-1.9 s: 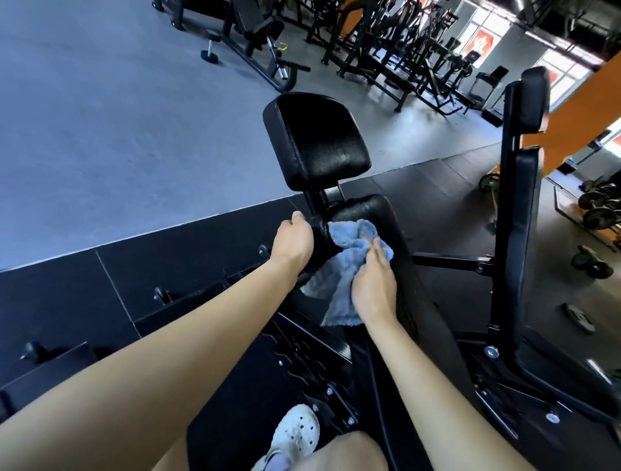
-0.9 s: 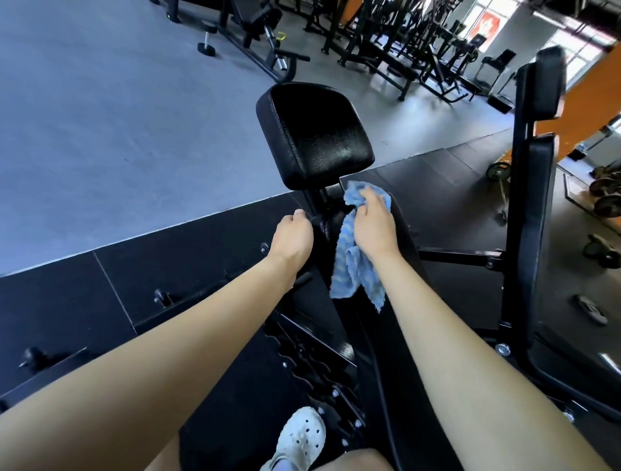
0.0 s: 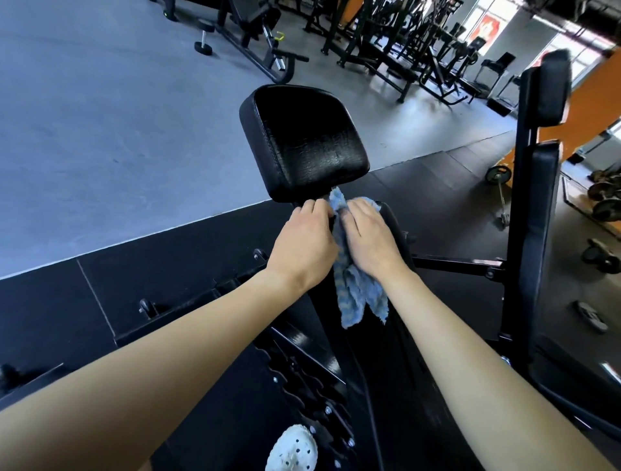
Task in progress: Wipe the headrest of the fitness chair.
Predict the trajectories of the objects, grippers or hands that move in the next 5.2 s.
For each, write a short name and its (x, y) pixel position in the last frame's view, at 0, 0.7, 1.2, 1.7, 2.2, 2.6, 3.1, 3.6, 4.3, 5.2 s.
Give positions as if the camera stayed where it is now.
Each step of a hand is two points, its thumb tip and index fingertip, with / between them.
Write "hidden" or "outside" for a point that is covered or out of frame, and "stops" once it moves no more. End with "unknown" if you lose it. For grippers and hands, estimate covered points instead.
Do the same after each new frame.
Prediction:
blue cleaning cloth: (353, 267) (366, 239) (369, 254) (355, 254) (371, 265) (371, 268) (340, 271) (307, 264) (324, 313) (332, 336)
left hand: (322, 227)/(328, 218) (328, 222)/(343, 209) (325, 224)/(342, 213) (324, 219)/(341, 215) (323, 219)/(341, 214) (324, 220)/(344, 214) (286, 245)/(304, 225) (272, 273)/(290, 277) (275, 284)/(281, 287) (293, 299)/(291, 302)
right hand: (349, 210)/(347, 225) (366, 192)/(367, 212) (388, 211)/(388, 214) (365, 200)/(364, 199) (386, 219)/(399, 220) (382, 223)/(397, 218) (344, 220)/(353, 209) (303, 259)/(303, 234) (324, 321)/(306, 280) (337, 350)/(321, 306)

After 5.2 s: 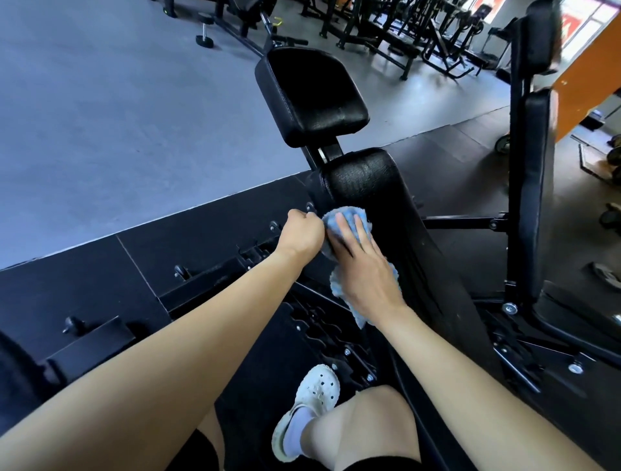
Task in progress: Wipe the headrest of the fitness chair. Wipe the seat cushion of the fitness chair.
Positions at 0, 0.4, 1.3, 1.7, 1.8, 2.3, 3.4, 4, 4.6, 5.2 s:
blue cleaning cloth: (345, 253) (355, 264) (371, 247) (368, 255) (362, 249) (340, 226) (332, 237) (340, 248) (367, 269) (378, 248)
left hand: (312, 217)/(309, 227) (332, 215)/(327, 227) (333, 207)/(321, 223) (325, 218)/(330, 231) (325, 218)/(333, 231) (313, 234)/(323, 244) (311, 212)/(342, 211) (315, 212)/(339, 215) (358, 257)/(363, 238) (371, 242)/(382, 233)
right hand: (350, 265)/(335, 227) (361, 249)/(349, 213) (381, 209)/(394, 197) (376, 218)/(388, 205) (369, 216)/(382, 206) (323, 221)/(348, 189) (347, 222)/(354, 227) (355, 241)/(361, 245) (380, 257)/(396, 240) (378, 233)/(393, 216)

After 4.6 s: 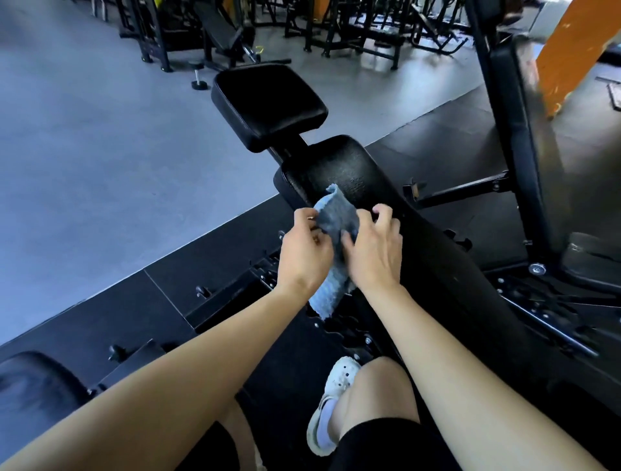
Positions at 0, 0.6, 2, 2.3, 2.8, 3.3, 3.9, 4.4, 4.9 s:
blue cleaning cloth: (335, 245) (351, 226) (372, 207) (379, 198) (386, 187) (389, 192) (391, 203) (428, 186) (395, 223)
left hand: (319, 234)/(321, 216) (338, 221)/(350, 211) (353, 170)/(361, 170) (350, 175)/(359, 179) (356, 167)/(361, 174) (360, 175)/(362, 182) (361, 179)/(361, 184) (385, 186)/(385, 186) (375, 192)/(375, 190)
right hand: (347, 232)/(361, 214) (349, 212)/(364, 195) (359, 194)/(368, 195) (383, 178)/(386, 193) (384, 184)/(384, 190) (387, 188)/(382, 195) (405, 180)/(405, 199) (442, 187)/(446, 167) (388, 204)/(392, 200)

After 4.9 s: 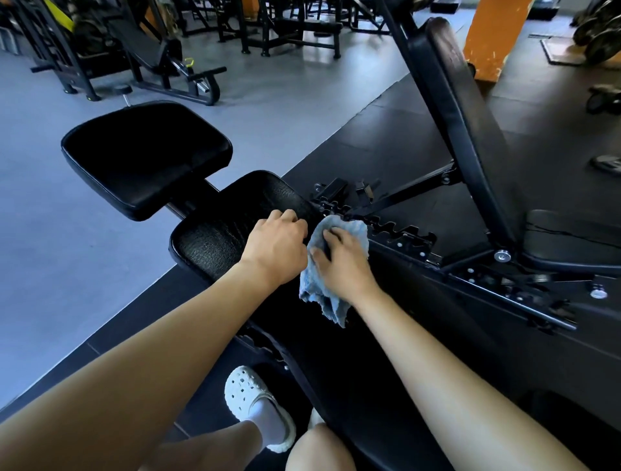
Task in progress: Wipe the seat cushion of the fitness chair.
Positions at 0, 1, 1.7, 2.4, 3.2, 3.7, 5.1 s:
blue cleaning cloth: (332, 267) (365, 272) (332, 265) (278, 280) (293, 319) (263, 312) (315, 360)
left hand: (297, 242)/(300, 235) (304, 247)/(308, 247) (276, 270)/(282, 271) (224, 294)/(227, 300) (191, 337)/(206, 337) (198, 324)/(202, 321) (273, 349)/(281, 350)
right hand: (318, 248)/(325, 237) (370, 238)/(364, 250) (315, 240)/(331, 221) (251, 290)/(257, 254) (267, 309)/(283, 276) (246, 309)/(252, 274) (308, 370)/(309, 333)

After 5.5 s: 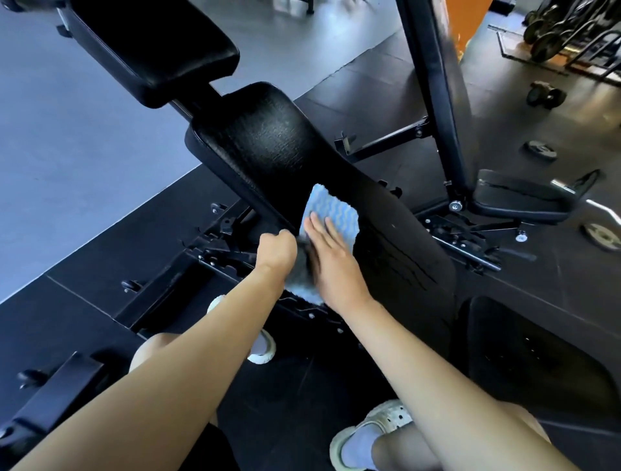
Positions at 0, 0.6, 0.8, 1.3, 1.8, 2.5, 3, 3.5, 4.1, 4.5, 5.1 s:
blue cleaning cloth: (322, 243) (306, 255) (295, 230) (309, 255) (292, 222) (285, 224) (323, 290) (315, 291) (323, 306) (310, 294) (323, 303)
left hand: (285, 237)/(290, 242) (272, 249)/(284, 251) (255, 247)/(264, 249) (268, 257)/(277, 258) (272, 248)/(291, 243) (272, 229)/(297, 226) (308, 288)/(317, 285) (303, 296)/(311, 293) (303, 306)/(313, 301) (295, 280)/(295, 282) (301, 294)/(309, 280)
right hand: (311, 252)/(312, 221) (298, 256)/(308, 226) (275, 230)/(284, 205) (296, 261)/(317, 218) (275, 235)/(295, 212) (294, 240)/(302, 232) (330, 295)/(342, 285) (333, 304)/(335, 300) (344, 310)/(343, 308) (334, 317)/(328, 314) (350, 314)/(347, 311)

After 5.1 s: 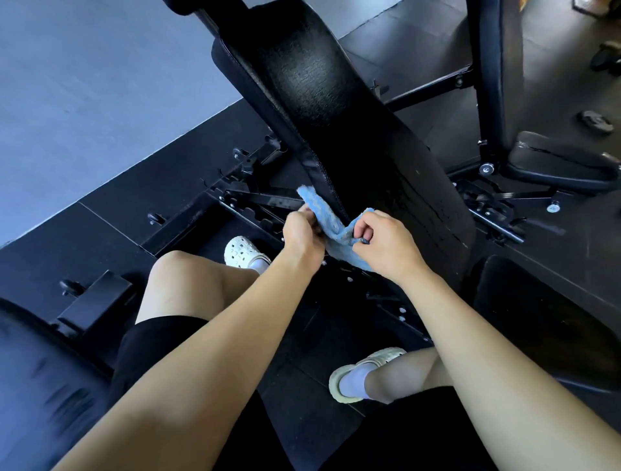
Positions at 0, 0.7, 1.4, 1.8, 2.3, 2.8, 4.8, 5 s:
blue cleaning cloth: (337, 233) (347, 243) (394, 293) (420, 310) (421, 312) (441, 299) (412, 300) (425, 246)
left hand: (316, 225)/(325, 211) (322, 232)/(328, 224) (364, 281)/(377, 275) (395, 309)/(407, 305) (393, 307)/(404, 295) (441, 328)/(453, 332) (413, 280)/(410, 285) (397, 251)/(393, 254)
right hand: (362, 245)/(360, 240) (376, 256)/(373, 252) (420, 294)/(411, 290) (445, 314)/(437, 309) (436, 312)/(434, 310) (455, 303)/(456, 299) (435, 284)/(434, 288) (444, 239)/(448, 233)

